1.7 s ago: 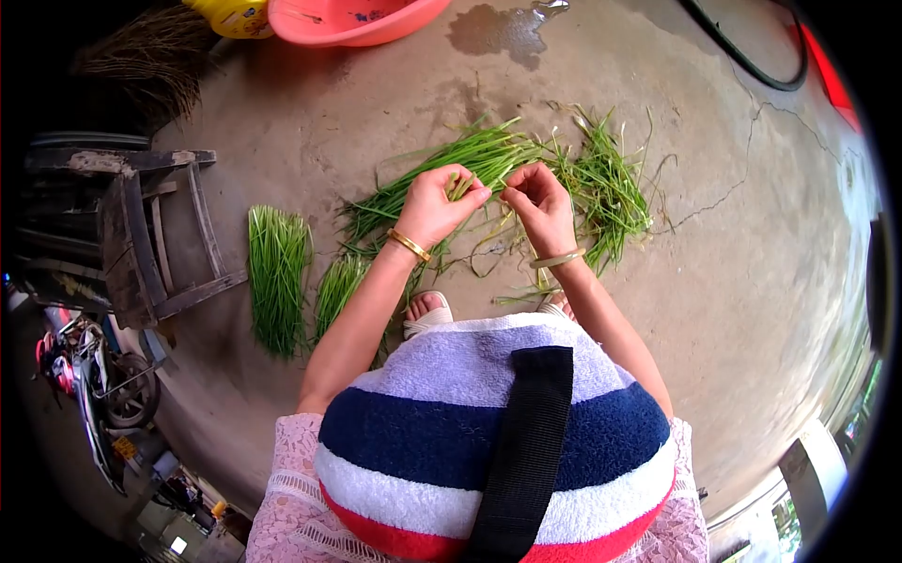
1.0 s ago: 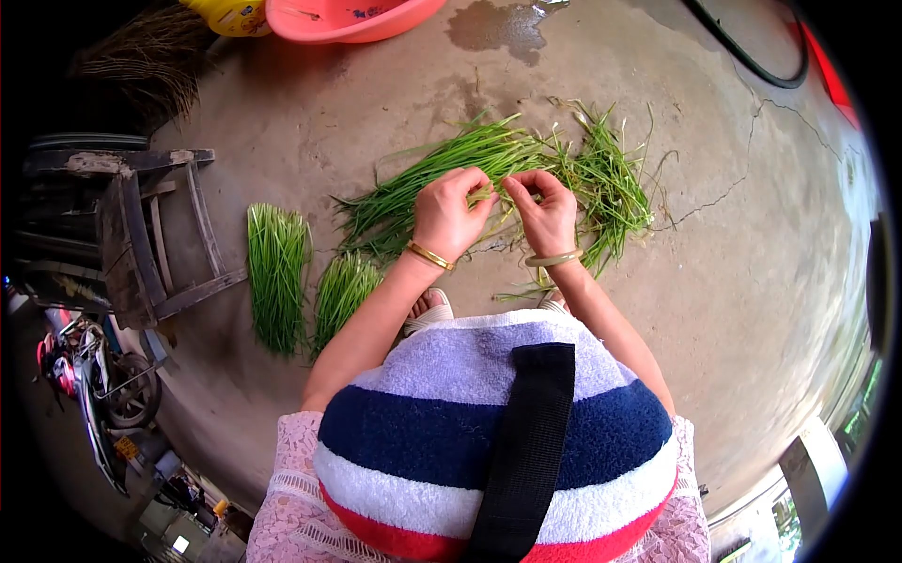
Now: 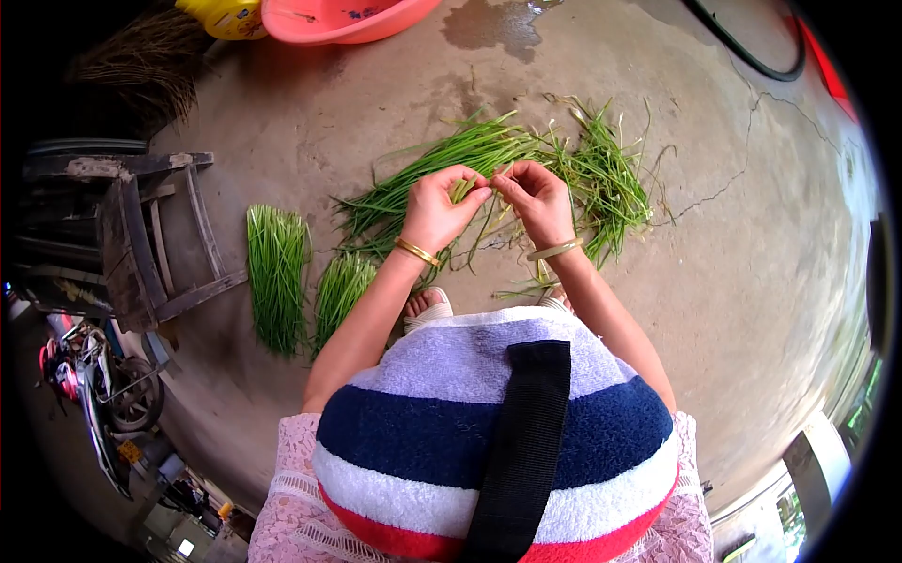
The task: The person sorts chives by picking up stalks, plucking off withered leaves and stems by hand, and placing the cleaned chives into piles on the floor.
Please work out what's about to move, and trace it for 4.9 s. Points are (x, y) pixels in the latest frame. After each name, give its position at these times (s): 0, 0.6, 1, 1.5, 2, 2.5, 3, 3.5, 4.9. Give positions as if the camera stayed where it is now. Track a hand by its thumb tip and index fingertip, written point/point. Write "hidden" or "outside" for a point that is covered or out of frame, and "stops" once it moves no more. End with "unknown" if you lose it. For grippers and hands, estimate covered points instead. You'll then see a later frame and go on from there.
bunch of green chives: (458, 193) (458, 192) (422, 167) (397, 172) (429, 175) (381, 203) (405, 190) (445, 178) (445, 175)
left hand: (481, 191)/(476, 185) (485, 188)/(482, 185) (451, 150)/(452, 146) (428, 150)/(424, 146) (462, 167)/(461, 166) (369, 134)/(368, 131) (416, 150)/(425, 151) (470, 181)/(469, 170) (468, 178)/(461, 171)
right hand: (499, 181)/(502, 179) (497, 192)/(504, 193) (492, 215)/(494, 214) (481, 213)/(488, 202) (477, 188)/(484, 183) (496, 259)/(501, 258) (521, 157)/(519, 141) (518, 159)/(519, 157) (497, 167)/(496, 169)

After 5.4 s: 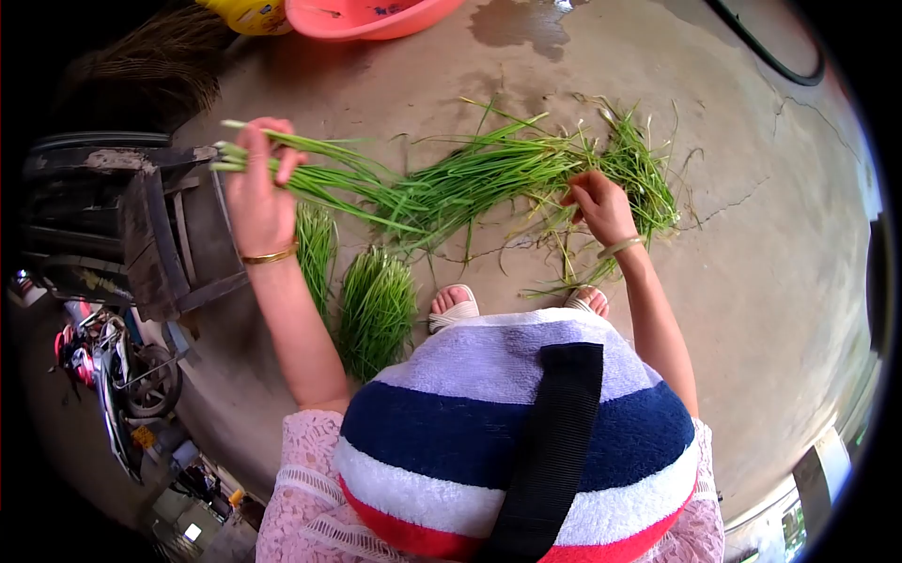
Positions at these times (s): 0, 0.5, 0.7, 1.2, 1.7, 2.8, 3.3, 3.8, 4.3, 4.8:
bunch of green chives: (321, 179) (292, 161) (303, 156) (363, 146) (318, 156) (506, 164) (452, 157) (445, 151) (479, 161) (428, 148)
left hand: (252, 132)/(280, 130) (171, 175)/(190, 159) (187, 165)/(204, 152) (254, 133)/(277, 122) (205, 157)/(230, 148) (519, 166)/(514, 155) (471, 151)/(464, 143) (465, 142)/(464, 141) (504, 163)/(501, 148) (462, 145)/(462, 137)
right hand: (574, 189)/(571, 186) (568, 224)/(571, 222) (552, 223)/(561, 215) (493, 222)/(491, 203) (556, 206)/(551, 224) (551, 173)/(556, 160) (581, 164)/(584, 160) (511, 158)/(515, 128) (528, 151)/(527, 154) (602, 127)/(597, 143)

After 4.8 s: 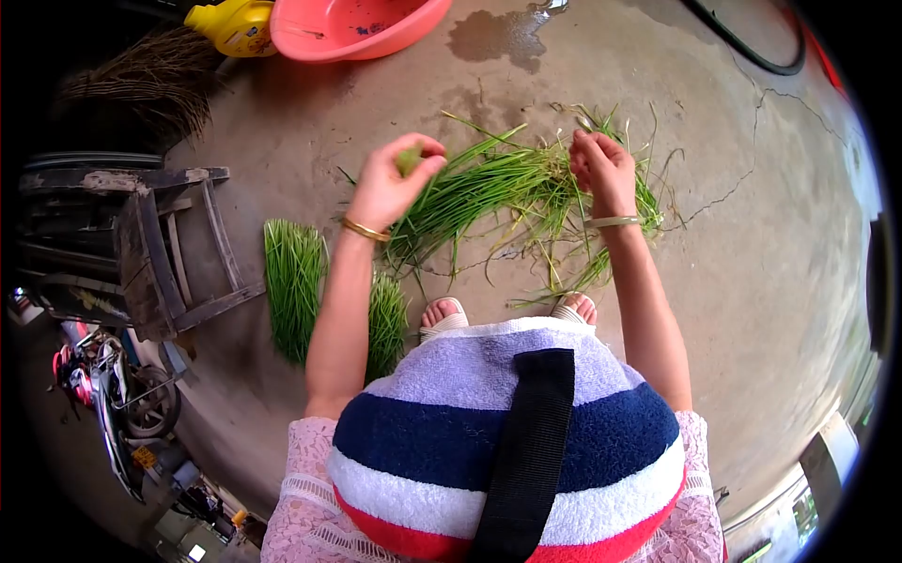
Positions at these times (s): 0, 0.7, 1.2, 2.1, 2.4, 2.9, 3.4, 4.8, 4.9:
bunch of green chives: (409, 166) (276, 195) (269, 206) (491, 176) (492, 183) (455, 171) (465, 182) (431, 180) (439, 183)
left hand: (441, 161)/(440, 154) (184, 177)/(219, 157) (161, 197)/(185, 178) (509, 181)/(505, 170) (506, 185)/(499, 174) (465, 169)/(457, 161) (471, 186)/(462, 176) (453, 180)/(447, 182) (455, 182)/(448, 182)
right hand: (577, 135)/(573, 151) (537, 175)/(541, 162) (549, 205)/(559, 195) (551, 178)/(549, 168) (559, 165)/(559, 159) (527, 182)/(534, 145) (517, 166)/(523, 165) (541, 162)/(541, 135) (523, 177)/(526, 134)

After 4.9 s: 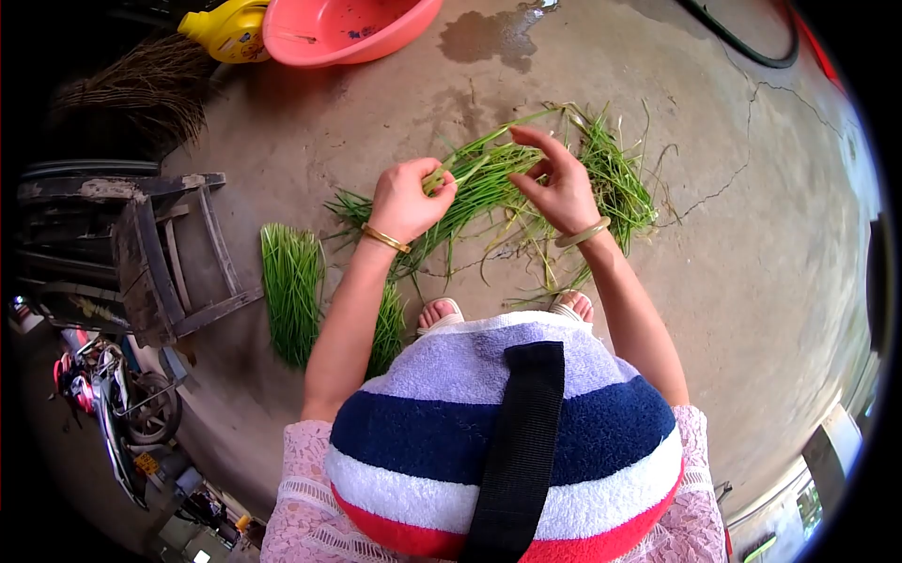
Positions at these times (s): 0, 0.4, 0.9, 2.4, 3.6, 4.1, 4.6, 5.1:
bunch of green chives: (431, 184) (461, 193) (450, 194) (372, 210) (374, 160) (247, 225) (249, 248) (405, 181)
left hand: (447, 183)/(440, 183) (467, 198)/(458, 188) (458, 195)/(451, 189) (364, 164)/(360, 179) (400, 144)/(396, 137) (192, 189)/(191, 181) (220, 193)/(223, 193) (416, 172)/(411, 164)
right hand: (515, 177)/(516, 134) (497, 194)/(495, 185) (539, 180)/(538, 179) (543, 174)/(539, 143) (515, 155)/(522, 143) (586, 190)/(598, 169) (572, 177)/(570, 157) (528, 159)/(524, 158)

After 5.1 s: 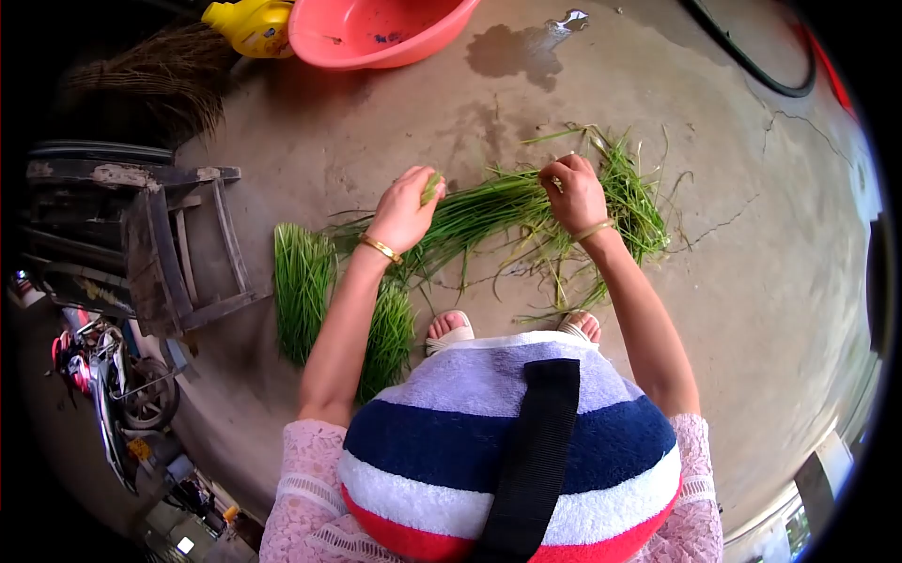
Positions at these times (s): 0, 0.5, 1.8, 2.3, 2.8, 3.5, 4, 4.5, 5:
bunch of green chives: (427, 194) (483, 191) (427, 187) (451, 188) (462, 179) (441, 182) (486, 189) (321, 195) (346, 195)
left hand: (439, 186)/(434, 177) (502, 192)/(499, 181) (461, 185)/(461, 178) (479, 187)/(479, 179) (487, 179)/(484, 170) (478, 183)/(477, 174) (510, 199)/(502, 192) (218, 169)/(232, 153) (261, 145)/(293, 121)
right hand: (549, 180)/(545, 179) (539, 186)/(531, 178) (490, 186)/(489, 178) (515, 174)/(514, 178) (542, 159)/(536, 164) (558, 194)/(558, 179) (543, 183)/(542, 178) (596, 219)/(604, 194) (565, 202)/(580, 213)

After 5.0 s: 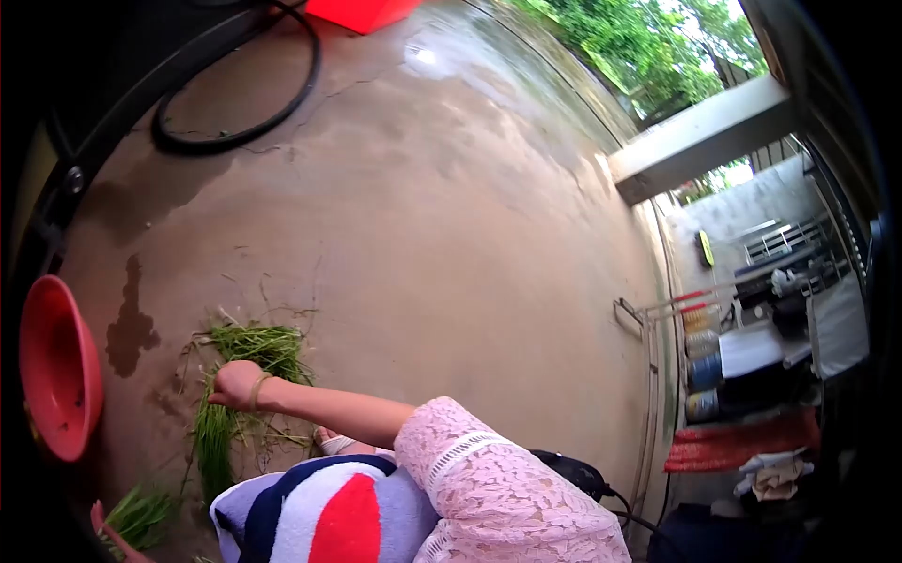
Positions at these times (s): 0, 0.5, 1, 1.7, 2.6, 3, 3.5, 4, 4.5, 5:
bunch of green chives: (138, 518) (143, 505) (155, 512) (156, 521) (158, 522) (158, 524) (149, 515) (155, 528) stops
left hand: (99, 524)/(96, 504) (99, 504)/(84, 484) (97, 512)/(95, 496) (100, 525)/(100, 510) unknown
right hand: (212, 403)/(229, 395) (214, 405)/(216, 398) (216, 420)/(225, 409) (208, 429)/(220, 419) (219, 443)/(221, 432) (216, 435)/(215, 429) (239, 426)/(233, 416) (230, 441)/(231, 434) stops

